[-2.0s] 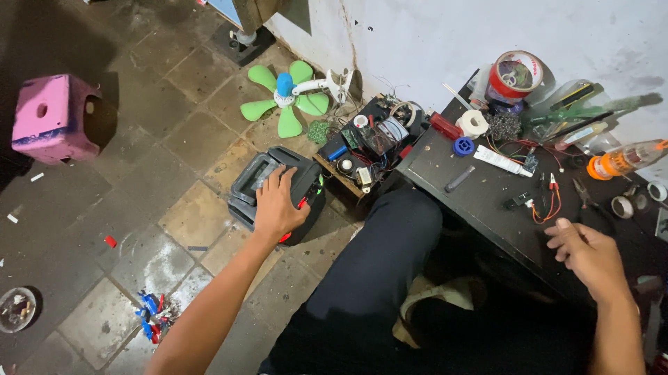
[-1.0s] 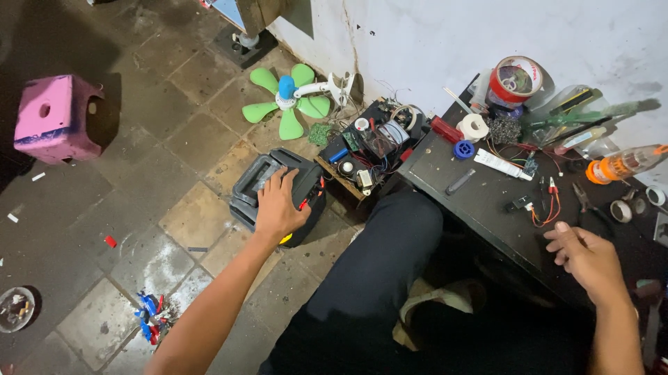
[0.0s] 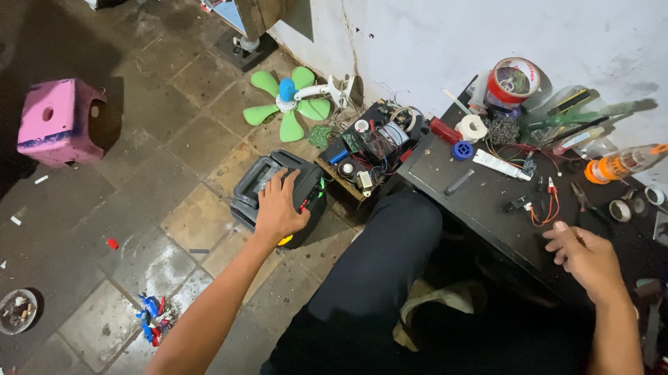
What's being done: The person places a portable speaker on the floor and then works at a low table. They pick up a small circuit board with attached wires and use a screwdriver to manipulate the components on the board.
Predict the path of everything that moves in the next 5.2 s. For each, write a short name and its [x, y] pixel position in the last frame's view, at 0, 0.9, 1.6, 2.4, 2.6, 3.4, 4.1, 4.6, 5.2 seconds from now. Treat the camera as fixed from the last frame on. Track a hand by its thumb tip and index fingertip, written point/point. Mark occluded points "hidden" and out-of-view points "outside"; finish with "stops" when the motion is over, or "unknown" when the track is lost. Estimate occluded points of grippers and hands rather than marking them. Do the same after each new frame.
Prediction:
left hand: [308, 211]/[297, 172] [308, 209]/[297, 172] [308, 209]/[297, 172] [308, 209]/[298, 171] [309, 210]/[298, 171] [307, 209]/[298, 171] [320, 191]/[322, 186] [317, 192]/[322, 185] [316, 189]/[322, 178]

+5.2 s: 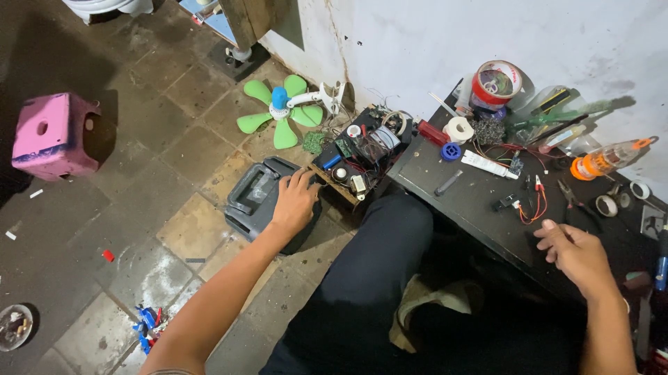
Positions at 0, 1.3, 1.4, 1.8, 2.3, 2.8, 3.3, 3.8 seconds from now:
left hand: [309, 197]/[315, 186] [311, 199]/[312, 192] [313, 199]/[312, 192] [313, 199]/[312, 193] [289, 174]/[289, 165] [291, 180]/[291, 172] stops
right hand: [547, 222]/[536, 237] [547, 224]/[535, 238] [547, 224]/[536, 238] [547, 225]/[535, 238] [546, 224]/[534, 239] [545, 224]/[534, 239] [550, 227]/[538, 242] [552, 236]/[548, 253]

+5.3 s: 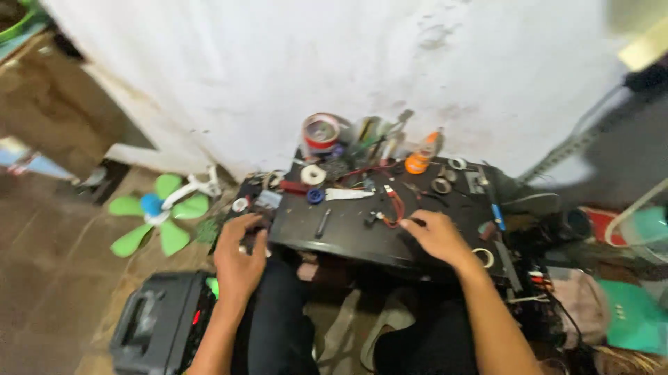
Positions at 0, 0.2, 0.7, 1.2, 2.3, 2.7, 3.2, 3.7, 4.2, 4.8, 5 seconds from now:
small module with orange wires and alligator clips: [384, 214] [384, 214] [384, 211] [396, 195] [380, 219] [389, 206] [329, 149] [235, 158] [255, 173] hidden hidden
left hand: [262, 230]/[260, 219] [339, 211]/[341, 197] [380, 197]/[375, 191] [391, 173]/[394, 181] [375, 170]/[391, 175] [378, 158]/[396, 164] [296, 130]/[302, 121] [224, 129]/[227, 121] [197, 120]/[206, 118] [217, 129]/[215, 125] [229, 130]/[224, 125]
right hand: [403, 221]/[406, 223] [403, 220]/[405, 221] [390, 202]/[396, 200] [403, 188]/[402, 185] [386, 223]/[375, 192] [381, 227]/[380, 216] [337, 171]/[336, 169] [247, 158]/[247, 158] [246, 178]/[250, 180] [225, 166]/[233, 163] [250, 161]/[254, 158]

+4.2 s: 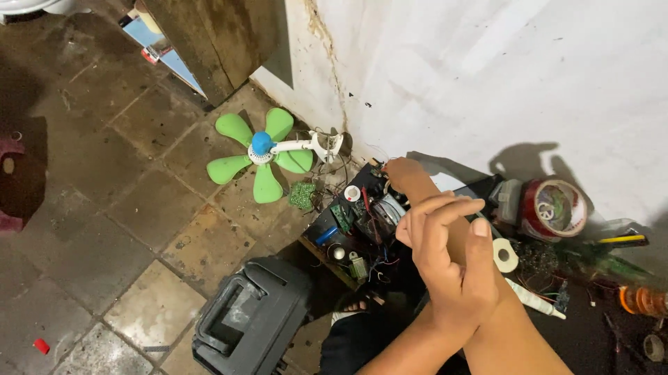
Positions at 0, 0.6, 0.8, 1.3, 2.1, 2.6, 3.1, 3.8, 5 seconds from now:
small blue circuit board with wires: hidden hidden hidden [558, 302] [616, 346] [658, 367] outside [665, 347] outside
left hand: [481, 223]/[482, 208] [478, 222]/[477, 212] [497, 234]/[492, 220] [587, 270]/[594, 259] [664, 356]/[667, 347] [657, 367]/[646, 361] outside [652, 339]/[641, 331] [640, 336]/[633, 330]
right hand: [371, 173]/[373, 176] [378, 178]/[384, 174] [458, 244]/[454, 229] [559, 307]/[568, 295] [621, 348]/[623, 337] outside/[660, 367] outside outside outside

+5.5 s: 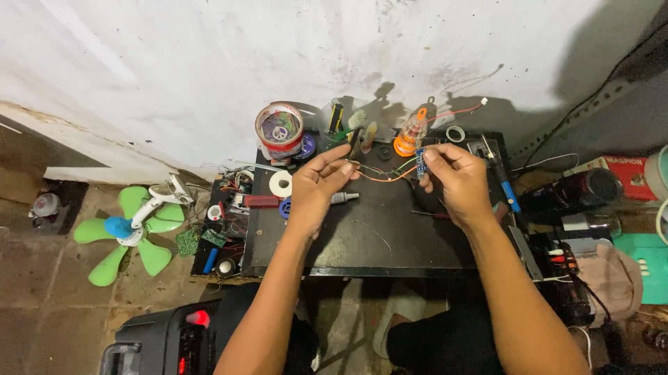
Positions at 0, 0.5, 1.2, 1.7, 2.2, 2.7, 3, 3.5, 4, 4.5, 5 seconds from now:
small blue circuit board with wires: [421, 164] [404, 172] [401, 174] [402, 172] [399, 174] [395, 175] [394, 176] [393, 178] [390, 186] [387, 199] [379, 224]
left hand: [350, 167]/[346, 147] [340, 158]/[341, 152] [336, 157]/[335, 149] [341, 159]/[336, 146] [341, 159]/[338, 151] [339, 157]/[338, 152] [336, 157]/[335, 152] [334, 157]/[333, 150] [343, 159]/[341, 153] [355, 167]/[354, 162] [366, 172]/[365, 164]
right hand: [427, 152]/[423, 150] [412, 162]/[407, 166] [408, 166]/[401, 169] [411, 164]/[405, 167] [408, 166]/[401, 167] [404, 169]/[398, 170] [404, 170]/[397, 171] [403, 172]/[396, 174] [394, 182]/[393, 179] [398, 194]/[401, 196] [375, 215]/[375, 211]

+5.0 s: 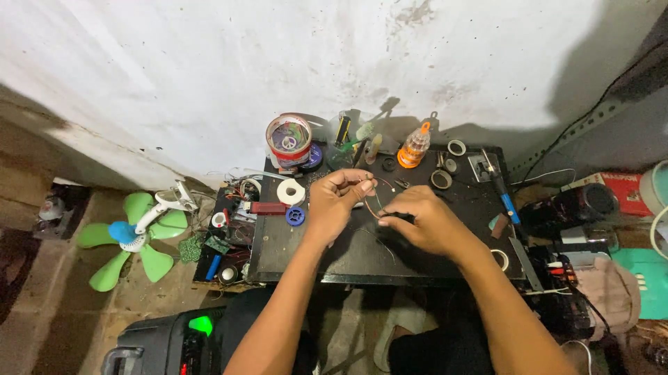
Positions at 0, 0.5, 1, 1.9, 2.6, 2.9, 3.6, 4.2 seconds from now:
small blue circuit board with wires: [384, 231] [383, 237] [377, 241] [366, 230] [347, 239] [344, 238] [336, 229] [328, 222]
long screwdriver with amber handle: hidden hidden [475, 255] hidden [481, 257] [475, 252] [420, 240] [420, 240]
left hand: [372, 181]/[371, 174] [377, 182]/[372, 174] [375, 185]/[364, 159] [367, 185]/[370, 185] [375, 197]/[374, 195] [372, 195]/[372, 194] [366, 189]/[365, 188] [342, 173]/[342, 173]
right hand: [380, 223]/[380, 219] [379, 221]/[379, 227] [369, 220]/[370, 227] [401, 202]/[401, 196] [457, 239]/[466, 239] [456, 236]/[459, 235] [430, 223]/[427, 219] [449, 232]/[446, 222]

